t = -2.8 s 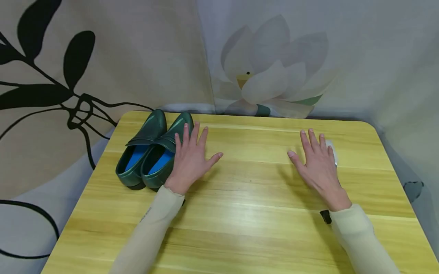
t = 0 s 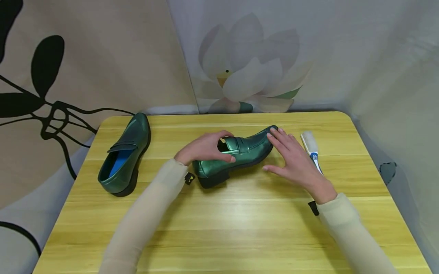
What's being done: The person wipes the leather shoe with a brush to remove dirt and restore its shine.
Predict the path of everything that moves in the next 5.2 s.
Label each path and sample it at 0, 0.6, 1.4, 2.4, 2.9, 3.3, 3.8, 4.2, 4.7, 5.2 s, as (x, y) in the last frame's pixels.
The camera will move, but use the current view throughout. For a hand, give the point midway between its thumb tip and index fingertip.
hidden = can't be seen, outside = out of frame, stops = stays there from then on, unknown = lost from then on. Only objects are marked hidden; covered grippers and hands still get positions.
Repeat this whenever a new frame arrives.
green leather loafer: (240, 155) (243, 156) (241, 154) (249, 151) (249, 151) (248, 151) (248, 151) (248, 151) (249, 149) (249, 140)
white and blue shoe brush: (313, 151) (313, 151) (313, 151) (313, 151) (313, 152) (317, 151) (327, 141) (289, 142) (269, 144) (263, 140)
left hand: (230, 148) (237, 149) (213, 147) (224, 144) (223, 144) (222, 143) (221, 144) (220, 144) (224, 143) (225, 137)
right hand: (261, 152) (254, 157) (253, 154) (301, 143) (309, 163) (320, 154) (323, 139) (288, 142) (268, 146) (261, 142)

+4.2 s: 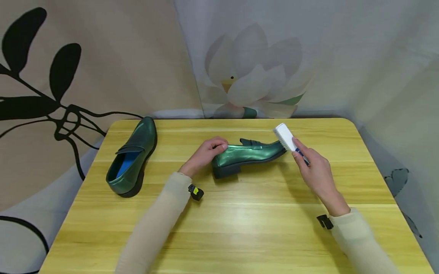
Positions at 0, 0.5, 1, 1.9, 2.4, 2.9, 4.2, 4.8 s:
green leather loafer: (251, 155) (252, 152) (252, 143) (258, 150) stops
white and blue shoe brush: (292, 145) (272, 147) (265, 143) (260, 153) (250, 160) (243, 166) (258, 159) (261, 171)
right hand: (291, 146) (271, 149) (264, 145) (257, 156) (247, 162) (242, 167) (254, 160) (257, 172)

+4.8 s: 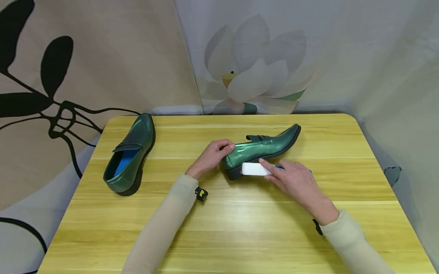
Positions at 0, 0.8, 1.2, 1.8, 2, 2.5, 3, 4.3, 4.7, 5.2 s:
white and blue shoe brush: (263, 170) (276, 164) (255, 172) (272, 165) (257, 172) (280, 163) (259, 167) (271, 152) (269, 152) (267, 153)
right hand: (258, 170) (269, 165) (251, 173) (267, 166) (253, 171) (274, 163) (256, 167) (268, 151) (263, 151) (262, 151)

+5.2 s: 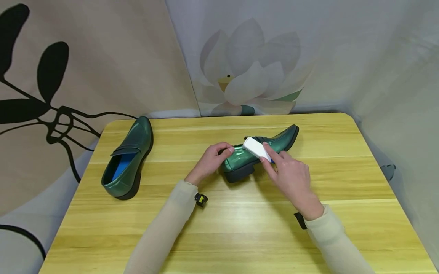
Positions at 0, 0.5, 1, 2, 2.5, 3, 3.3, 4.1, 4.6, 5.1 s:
white and blue shoe brush: (263, 154) (271, 158) (260, 162) (263, 160) (281, 151) (280, 153) (294, 141) (292, 146) (295, 143) (298, 141)
right hand: (258, 153) (267, 158) (254, 163) (258, 161) (278, 151) (277, 152) (291, 139) (290, 147) (294, 144) (297, 141)

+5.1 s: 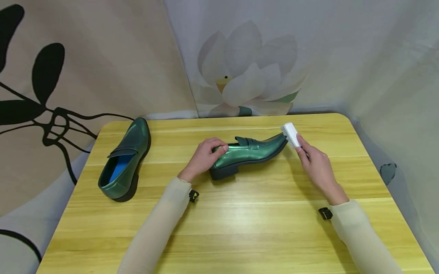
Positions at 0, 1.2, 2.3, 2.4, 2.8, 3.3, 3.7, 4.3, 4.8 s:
green leather loafer: (248, 154) (246, 152) (246, 152) (246, 152) (243, 147) (239, 141) stops
white and blue shoe brush: (295, 142) (287, 155) (273, 163) (279, 162) (288, 153) (277, 147) (269, 148) (246, 160) (242, 166)
left hand: (224, 147) (221, 145) (222, 146) (222, 146) (222, 142) (219, 139) stops
right hand: (294, 141) (289, 158) (273, 169) (278, 168) (287, 160) (276, 150) (268, 151) (246, 165) (243, 170)

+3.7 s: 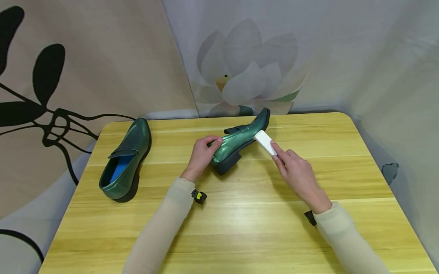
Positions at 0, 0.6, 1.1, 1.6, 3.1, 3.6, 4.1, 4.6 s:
green leather loafer: (239, 141) (239, 140) (239, 141) (238, 141) (240, 141) (245, 149) (245, 154) (246, 154)
white and blue shoe brush: (270, 148) (247, 160) (243, 166) (245, 166) (263, 151) (256, 155) (283, 147) (279, 155)
left hand: (218, 139) (217, 139) (217, 139) (217, 139) (222, 141) (224, 148) (222, 150) (221, 150)
right hand: (268, 151) (247, 165) (243, 170) (246, 170) (262, 154) (256, 159) (281, 149) (279, 158)

